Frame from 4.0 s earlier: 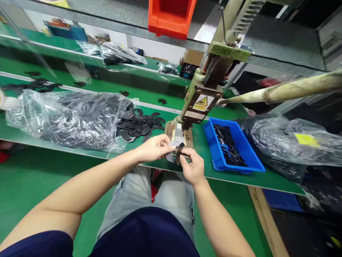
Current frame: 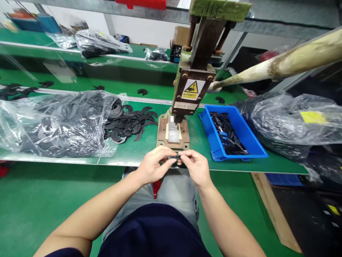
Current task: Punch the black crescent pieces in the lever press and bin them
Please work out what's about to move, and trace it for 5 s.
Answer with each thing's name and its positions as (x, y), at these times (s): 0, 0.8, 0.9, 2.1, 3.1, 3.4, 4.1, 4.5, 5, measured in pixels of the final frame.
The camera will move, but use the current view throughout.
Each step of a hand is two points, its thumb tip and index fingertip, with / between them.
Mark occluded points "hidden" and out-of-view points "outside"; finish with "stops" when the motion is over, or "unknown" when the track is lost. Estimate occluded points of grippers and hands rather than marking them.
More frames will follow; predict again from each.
tape-wrapped press lever: (278, 67) (263, 106) (241, 116) (222, 123) stops
black slotted plastic strip: (177, 156) (175, 127) stops
black crescent piece: hidden hidden hidden (151, 98) (173, 128) stops
left hand: (174, 162)/(176, 157) (169, 128)/(174, 128) (169, 128)/(174, 128) (150, 101)/(151, 98) (175, 125)/(170, 125) (175, 127)/(172, 126) (150, 108)/(151, 106) (155, 113)/(156, 110) (151, 111)/(155, 106)
right hand: (181, 155)/(178, 154) (278, 100)/(275, 108) (245, 133)/(241, 139) (219, 149)/(220, 154) (219, 149)/(220, 154) (221, 149)/(221, 154) stops

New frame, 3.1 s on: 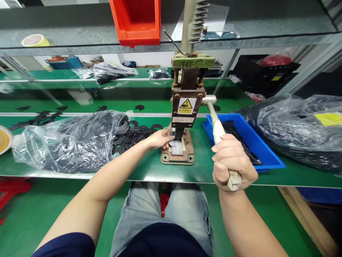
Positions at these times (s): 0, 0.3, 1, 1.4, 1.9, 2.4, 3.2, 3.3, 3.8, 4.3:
tape-wrapped press lever: (219, 134) (219, 133) (219, 131) (219, 131) (218, 132) (217, 131) (216, 130) (217, 130) (260, 107) (272, 78)
black slotted plastic strip: (177, 140) (177, 140) (177, 140) (177, 140) (177, 140) (177, 140) (177, 140) (177, 140) (176, 140) (174, 158)
black crescent piece: (174, 141) (174, 141) (176, 142) (176, 142) (176, 142) (176, 142) (176, 142) (176, 142) (175, 143) (165, 163)
black crescent piece: hidden hidden hidden hidden (154, 125) (160, 132) (170, 136) (170, 135) (170, 141) (162, 159)
left hand: (177, 138)/(172, 138) (177, 139)/(174, 138) (152, 123)/(154, 121) (158, 126)/(159, 124) (153, 126)/(157, 121) (162, 136)/(158, 138) (173, 136)/(168, 137) (174, 137)/(167, 138) (174, 136)/(167, 138) (167, 156)/(159, 158)
right hand: (216, 162)/(219, 167) (217, 161)/(219, 167) (217, 160)/(218, 166) (218, 160)/(220, 166) (217, 160)/(220, 167) (216, 159)/(219, 165) (217, 159)/(220, 165) (218, 159)/(221, 166) (255, 119)/(292, 78) (167, 163)/(170, 158)

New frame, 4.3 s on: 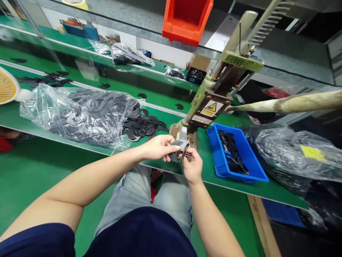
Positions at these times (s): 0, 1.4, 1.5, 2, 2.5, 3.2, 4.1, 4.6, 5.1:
tape-wrapped press lever: (286, 105) (286, 105) (286, 105) (286, 105) (286, 105) (286, 105) (286, 105) (286, 105) (300, 106)
black slotted plastic strip: (185, 152) (210, 149) (217, 139) hidden hidden (239, 123) stops
black crescent piece: (182, 153) (207, 150) (214, 140) hidden hidden hidden hidden hidden hidden
black crescent piece: (175, 150) (201, 148) (208, 138) hidden hidden hidden hidden hidden hidden
black slotted plastic strip: hidden hidden hidden hidden hidden (230, 159) (192, 165) (187, 167) (184, 137)
left hand: (184, 148)/(173, 149) (181, 154)/(175, 157) (175, 151)/(169, 155) (171, 155)/(167, 159) (171, 154)/(167, 158) (172, 155)/(167, 157) (189, 168)/(190, 162) (189, 170)/(183, 168) (181, 137)/(181, 137)
right hand: (179, 155)/(181, 151) (215, 153)/(211, 150) (220, 140)/(216, 138) (239, 110)/(244, 110) (236, 123)/(239, 123) (225, 162)/(229, 163) (197, 167)/(197, 165) (189, 169)/(186, 166) (325, 124)/(324, 92)

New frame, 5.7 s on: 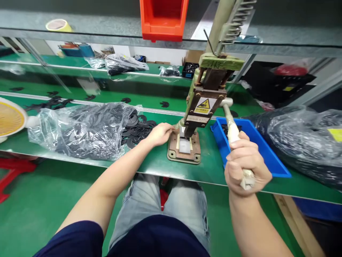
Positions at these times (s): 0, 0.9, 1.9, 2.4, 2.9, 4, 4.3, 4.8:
black crescent piece: hidden (165, 132) (172, 136) (181, 136) (182, 141) stops
left hand: (171, 131)/(174, 130) (162, 133)/(164, 132) (171, 139)/(167, 139) (186, 137)/(177, 137) (186, 138)/(182, 137) (163, 127)/(166, 125) (164, 130)/(165, 126) (165, 124)/(168, 122)

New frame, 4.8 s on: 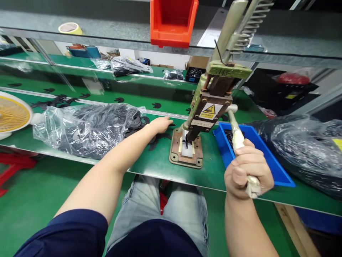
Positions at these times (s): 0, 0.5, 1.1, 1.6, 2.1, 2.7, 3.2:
tape-wrapped press lever: (238, 140) (237, 140) (237, 140) (238, 140) (239, 141) (295, 100) (295, 100)
black slotted plastic strip: (187, 142) (187, 142) (187, 142) (187, 142) (187, 142) (184, 140) (187, 165)
black crescent piece: (186, 145) (186, 145) (186, 145) (186, 145) (186, 145) (184, 145) (183, 166)
black crescent piece: (172, 125) (169, 142) (181, 136) (182, 137) (181, 137) (177, 144) (177, 163)
left hand: (167, 127)/(171, 125) (170, 146)/(169, 146) (183, 139)/(179, 141) (185, 139)/(179, 141) (186, 140)/(177, 141) (182, 139)/(176, 143) (185, 161)/(175, 165)
right hand: (233, 166)/(236, 172) (233, 167)/(236, 172) (234, 167)/(237, 172) (235, 168)/(238, 173) (236, 167)/(239, 173) (261, 132)/(275, 115) unknown

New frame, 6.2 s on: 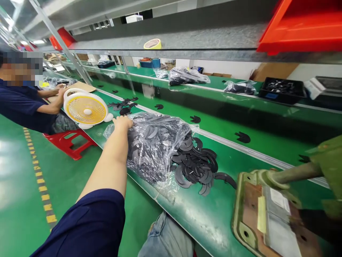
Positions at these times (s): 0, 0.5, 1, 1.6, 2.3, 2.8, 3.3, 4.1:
black slotted plastic strip: hidden hidden hidden outside outside outside (278, 225) (275, 222)
clear bag of black crescents: (152, 146) (153, 147) (144, 164) stops
left hand: (132, 121)/(126, 117) (130, 123)/(126, 119) (174, 189)/(177, 181) outside/(238, 256) outside outside (267, 223)/(270, 221) (236, 184)/(244, 184)

